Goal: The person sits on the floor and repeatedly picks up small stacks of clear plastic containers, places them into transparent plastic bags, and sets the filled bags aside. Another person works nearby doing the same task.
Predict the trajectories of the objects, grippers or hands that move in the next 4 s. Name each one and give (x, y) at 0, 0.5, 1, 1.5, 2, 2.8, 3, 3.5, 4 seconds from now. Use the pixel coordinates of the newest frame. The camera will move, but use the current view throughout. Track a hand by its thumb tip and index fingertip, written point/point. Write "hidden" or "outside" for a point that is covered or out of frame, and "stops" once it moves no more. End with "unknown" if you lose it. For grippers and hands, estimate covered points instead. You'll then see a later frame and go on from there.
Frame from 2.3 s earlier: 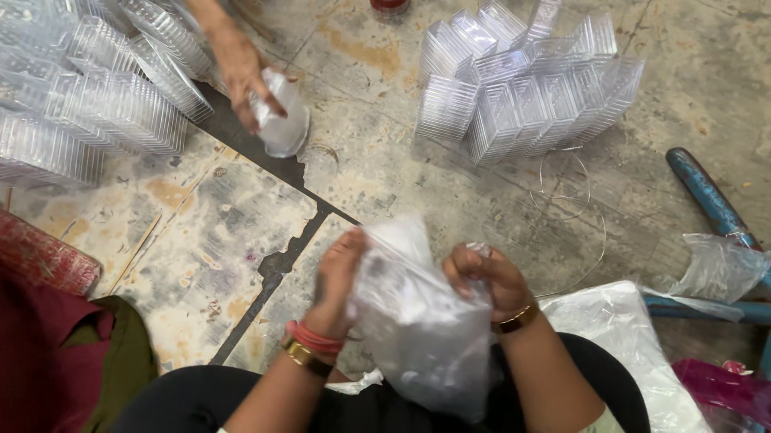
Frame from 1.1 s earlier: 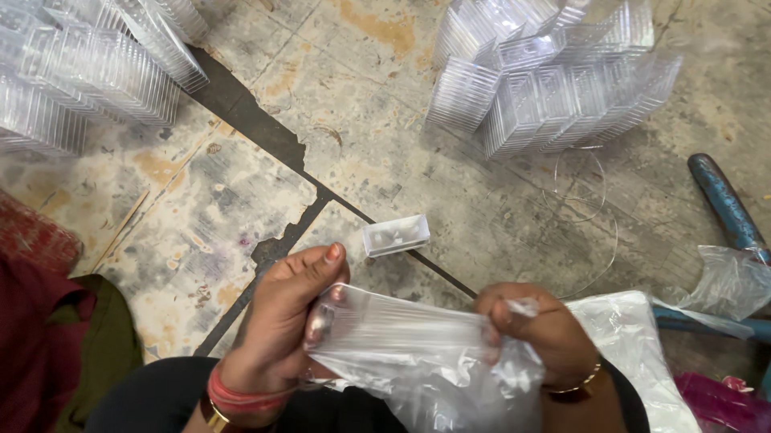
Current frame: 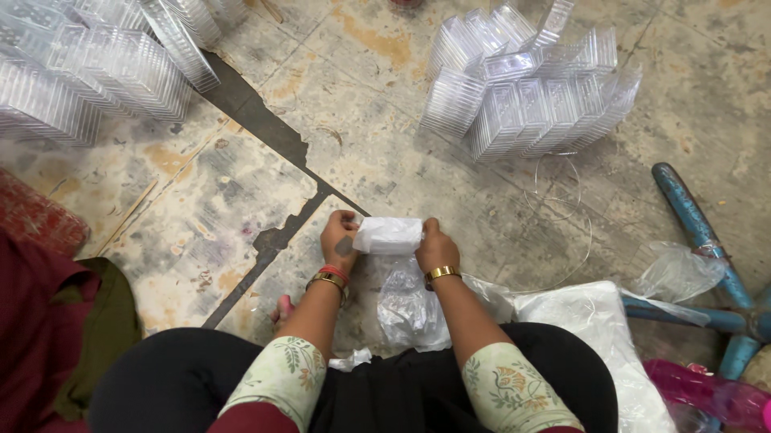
stack of clear plastic containers: (390, 236) (385, 206) (304, 89) (304, 89) (304, 89) hidden hidden hidden hidden
stack of clear plastic containers: (452, 102) (452, 102) (452, 102) (432, 136) (424, 169) (408, 239) stops
transparent plastic bag: (390, 237) (384, 206) (304, 89) (304, 89) (304, 89) hidden hidden hidden hidden
transparent plastic bag: hidden (455, 326) (430, 272) (430, 282) (432, 304) (411, 305) (410, 322) (425, 321) (410, 311)
left hand: (357, 226)/(349, 213) (372, 220)/(357, 191) (315, 119)/(266, 123) (394, 138)/(410, 117) (373, 225)/(371, 191) (349, 211)/(362, 228) (324, 196)/(337, 216) (362, 243)/(370, 247) (346, 249)/(346, 289)
right hand: (425, 241)/(427, 229) (453, 243)/(454, 241) (411, 249)/(413, 249) (435, 215)/(424, 219) (459, 209)/(425, 204) (440, 258)/(428, 275) (435, 265)/(420, 281) (434, 303)/(424, 312) (475, 308)/(474, 346)

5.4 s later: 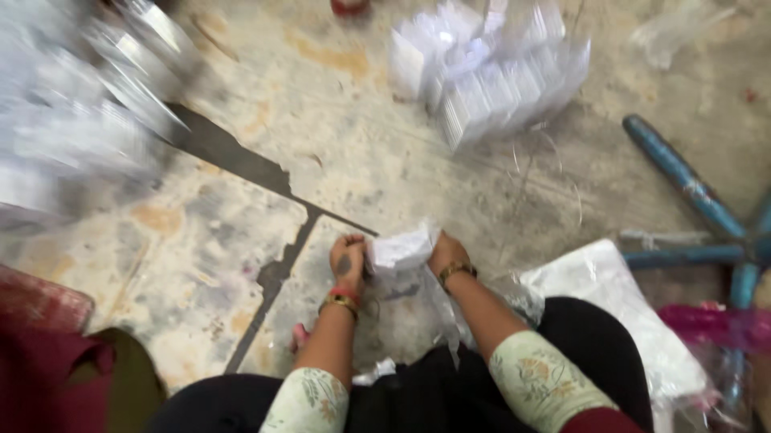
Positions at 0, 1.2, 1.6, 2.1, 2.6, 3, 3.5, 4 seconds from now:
stack of clear plastic containers: (401, 250) (305, 116) (305, 116) (305, 116) (305, 116) hidden hidden hidden
stack of clear plastic containers: (464, 114) (464, 114) (466, 106) (451, 121) (449, 120) (452, 125) (423, 223) (401, 242)
stack of clear plastic containers: (495, 102) (495, 102) (495, 102) (489, 101) (483, 105) (482, 121) (418, 206) (393, 219)
transparent plastic bag: (401, 250) (305, 116) (305, 116) (305, 116) (305, 116) hidden hidden hidden
left hand: (366, 242)/(363, 233) (357, 140)/(304, 138) (494, 124)/(475, 83) (477, 117)/(460, 79) (470, 127)/(450, 62) (468, 146)/(457, 103) (391, 239)/(413, 200) (400, 273)/(360, 222)
right hand: (429, 244)/(430, 236) (410, 259)/(413, 259) (395, 269)/(392, 264) (393, 277)/(391, 274) (395, 277)/(392, 275) (395, 273)/(391, 266) (430, 251)/(428, 250) (424, 266)/(416, 239)

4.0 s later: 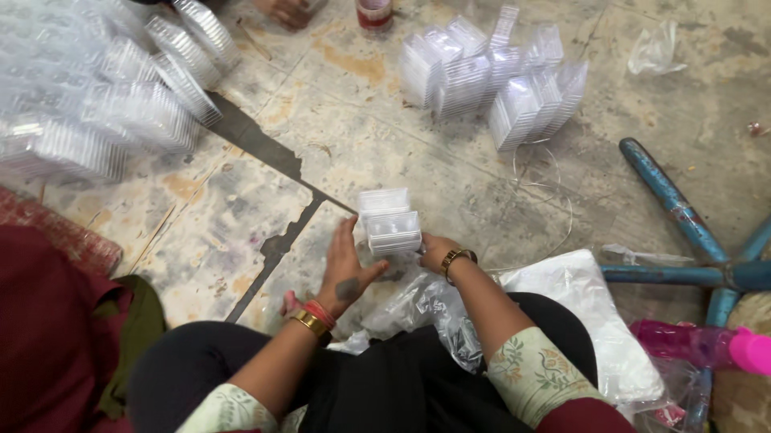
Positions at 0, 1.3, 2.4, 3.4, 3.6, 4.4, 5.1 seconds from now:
stack of clear plastic containers: (394, 233) (368, 221) (368, 221) (394, 252) (391, 251) (289, 172) (300, 128)
transparent plastic bag: (428, 313) (399, 268) (343, 241) (390, 252) (387, 252) (289, 171) (300, 128)
left hand: (390, 263)/(359, 211) (386, 269)/(375, 236) (335, 241)/(336, 274) (363, 244)/(358, 236) (362, 244)/(355, 230) (296, 190)/(262, 180) (375, 234)/(367, 200)
right hand: (419, 264)/(416, 238) (424, 257)/(415, 257) (453, 276)/(451, 296) (426, 239)/(427, 238) (426, 244)/(432, 242) (430, 228)/(425, 214) (431, 198)/(430, 165)

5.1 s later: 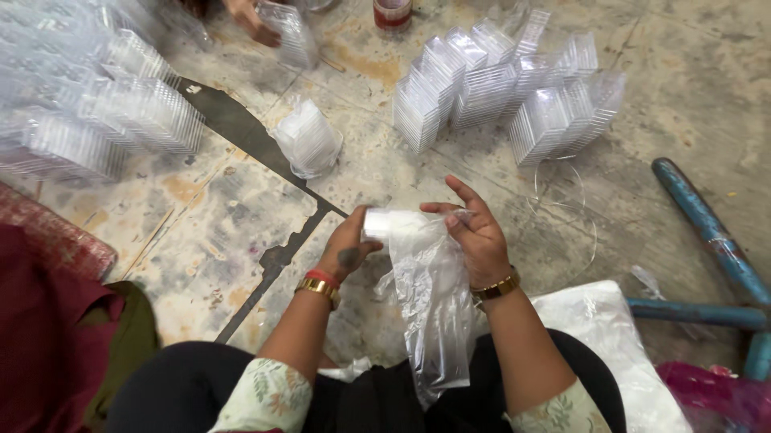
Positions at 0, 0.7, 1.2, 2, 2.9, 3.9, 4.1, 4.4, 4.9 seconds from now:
stack of clear plastic containers: (392, 226) (373, 247) (373, 247) (373, 247) (373, 247) (373, 217) (322, 153) (309, 135) (309, 135)
transparent plastic bag: (431, 301) (380, 303) (379, 298) (355, 309) (389, 283) (373, 217) (322, 153) (309, 135) (309, 135)
transparent plastic bag: hidden hidden hidden hidden hidden (453, 312) (457, 315) (444, 308) (439, 303)
left hand: (381, 247)/(375, 211) (374, 262)/(378, 260) (381, 274)/(377, 263) (321, 239)/(336, 259) (358, 242)/(362, 236) (371, 232)/(357, 214) (321, 176)/(296, 166) (326, 174)/(290, 178) (415, 156)/(403, 106)
right hand: (444, 216)/(444, 180) (402, 257)/(392, 237) (417, 258)/(407, 244) (432, 283)/(427, 302) (427, 240)/(422, 235) (443, 256)/(451, 253) (442, 255)/(454, 248) (427, 265)/(431, 251) (440, 264)/(421, 243)

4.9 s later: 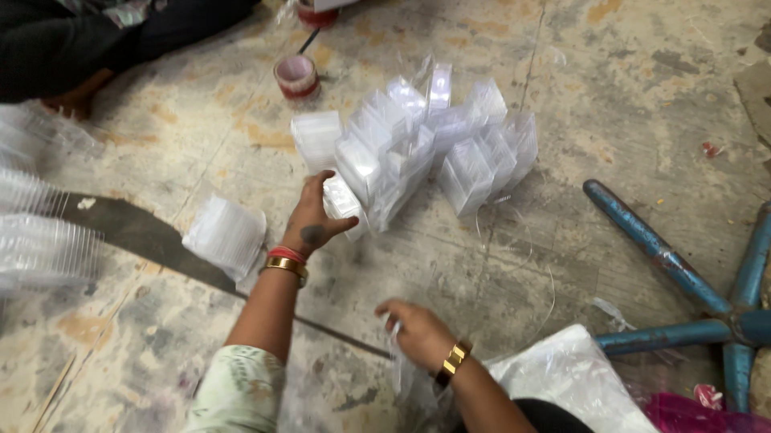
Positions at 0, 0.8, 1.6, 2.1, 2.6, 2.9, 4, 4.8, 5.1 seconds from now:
stack of clear plastic containers: (342, 202) hidden hidden hidden hidden hidden (353, 344) (216, 229) (215, 228)
transparent plastic bag: (413, 379) (335, 408) outside outside (353, 386) (347, 378) (353, 345) (216, 229) (215, 228)
left hand: (354, 222)/(330, 173) (327, 346)/(328, 344) (299, 365)/(312, 389) (316, 399)/(325, 402) (329, 351)/(320, 343) (324, 333)/(315, 318) (326, 333)/(310, 311) (237, 244)/(199, 241) (352, 213)/(292, 189)
right hand: (405, 334)/(380, 315) (364, 333)/(358, 304) (437, 340)/(422, 376) (420, 357)/(428, 356) (394, 312)/(393, 300) (393, 312)/(389, 309) (397, 311)/(401, 305) (355, 357)/(360, 325) (366, 355)/(361, 349)

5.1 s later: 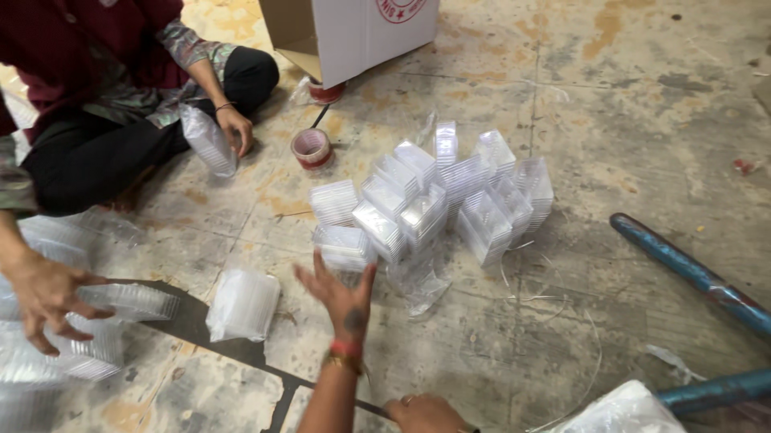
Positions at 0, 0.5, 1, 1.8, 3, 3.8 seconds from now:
stack of clear plastic containers: (342, 248) (387, 374) (409, 423) stops
stack of clear plastic containers: (378, 231) (378, 231) (378, 231) (414, 381) outside outside
left hand: (375, 271)/(315, 253) (407, 386)/(365, 347) (357, 250)/(359, 219) (401, 389)/(408, 355) (288, 420)/(312, 398) (341, 423)/(340, 413)
right hand: (404, 421)/(399, 414) (440, 382)/(437, 371) (428, 384)/(421, 369) (461, 367)/(443, 347) (408, 363)/(424, 340) (501, 219)/(541, 157)

